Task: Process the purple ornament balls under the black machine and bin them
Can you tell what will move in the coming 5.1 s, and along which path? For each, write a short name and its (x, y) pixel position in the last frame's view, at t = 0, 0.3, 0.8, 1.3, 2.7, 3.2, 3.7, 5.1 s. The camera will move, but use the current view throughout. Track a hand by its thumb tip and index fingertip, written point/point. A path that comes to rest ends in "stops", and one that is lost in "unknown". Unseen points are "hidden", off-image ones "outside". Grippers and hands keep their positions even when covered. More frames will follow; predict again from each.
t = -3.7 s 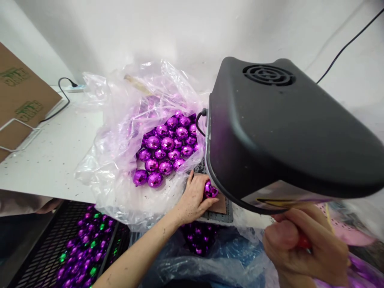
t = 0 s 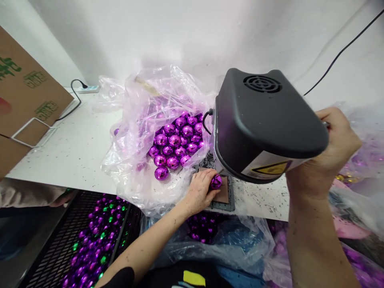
red-handled machine lever: (325, 125) (327, 127) (337, 171) (291, 210) hidden hidden hidden (333, 155)
purple ornament ball: (215, 182) (215, 181) (216, 182) (216, 181) (209, 212) hidden hidden hidden
purple ornament ball: (161, 173) (161, 173) (161, 173) (161, 173) (161, 173) (163, 173) (184, 185) (215, 181)
left hand: (218, 189)/(218, 174) (219, 187)/(217, 174) (218, 187)/(218, 174) (219, 188)/(218, 174) (217, 221)/(215, 196) (165, 177)/(161, 165) (184, 182)/(187, 174) (219, 187)/(217, 174)
right hand: (302, 114)/(295, 128) (304, 113)/(295, 129) (320, 148)/(296, 150) (270, 191)/(271, 193) unknown

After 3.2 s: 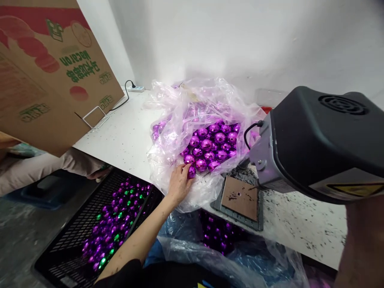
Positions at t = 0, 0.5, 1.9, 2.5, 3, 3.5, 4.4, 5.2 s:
red-handled machine lever: hidden hidden outside outside outside outside outside (376, 247)
purple ornament ball: (190, 171) (214, 186) (244, 192) stops
left hand: (192, 175)/(190, 163) (216, 183)/(216, 177) (247, 200)/(247, 186) (246, 200)/(246, 185) (247, 200)/(246, 185) (250, 201)/(246, 184) (247, 199)/(249, 184) (246, 200)/(247, 186)

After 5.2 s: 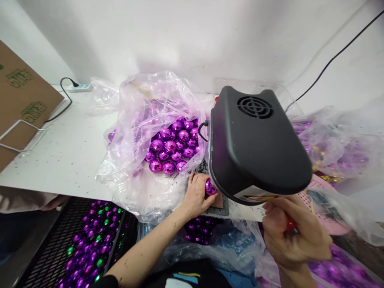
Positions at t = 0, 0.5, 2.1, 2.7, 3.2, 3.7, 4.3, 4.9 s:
red-handled machine lever: (290, 223) (268, 222) hidden (312, 148) (310, 152) (309, 153) (291, 219) (276, 222)
purple ornament ball: (181, 166) (181, 166) (170, 168) (179, 182) (203, 181) (209, 186) stops
left hand: (214, 193)/(213, 179) (215, 193)/(213, 180) (174, 175)/(173, 166) (168, 180)/(175, 175) (209, 187)/(206, 174) (215, 191)/(212, 179) stops
right hand: (267, 204)/(268, 200) (260, 207)/(254, 205) unknown

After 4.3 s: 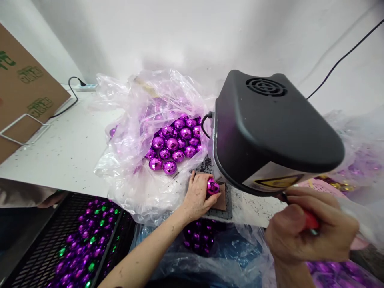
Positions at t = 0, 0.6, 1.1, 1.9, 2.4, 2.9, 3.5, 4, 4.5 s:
red-handled machine lever: (308, 219) (288, 224) (284, 222) (327, 141) (330, 139) (334, 137) (328, 141) (330, 141) (316, 219)
purple ornament ball: (170, 168) (170, 168) (170, 168) (170, 168) (171, 167) (184, 180) (204, 180) (211, 187) (212, 188)
left hand: (215, 192)/(215, 179) (215, 193)/(215, 180) (216, 193)/(217, 183) (216, 196)/(212, 181) (175, 181)/(183, 171) (178, 174)/(184, 169) (209, 184)/(205, 174) (214, 192)/(212, 177) (214, 193)/(214, 179)
right hand: (281, 197)/(281, 197) (272, 204)/(264, 204) (269, 206)/(262, 204) (314, 125)/(296, 140) unknown

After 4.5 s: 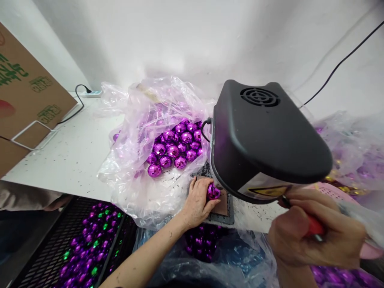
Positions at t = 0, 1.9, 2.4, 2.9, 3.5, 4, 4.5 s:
red-handled machine lever: (313, 226) hidden hidden hidden (325, 147) stops
purple ornament ball: (213, 192) (200, 246) hidden hidden hidden hidden hidden
purple ornament ball: (166, 162) (166, 162) (166, 167) (181, 187) (199, 187) (212, 189) (212, 190)
left hand: (215, 197)/(215, 183) (203, 230)/(200, 200) (168, 173)/(168, 160) (179, 185)/(185, 175) (206, 189)/(204, 179) (214, 196)/(213, 179) (218, 196)/(215, 182)

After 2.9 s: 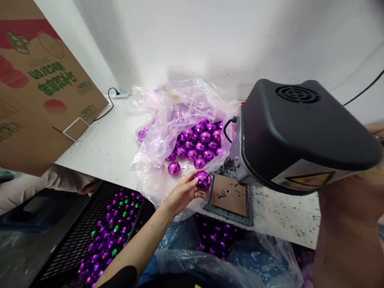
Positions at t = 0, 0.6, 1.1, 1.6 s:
purple ornament ball: (203, 181) (219, 184) (231, 188) (232, 188)
left hand: (201, 179)/(204, 171) (227, 186)/(223, 177) (232, 195)/(232, 178) (237, 195)/(234, 181)

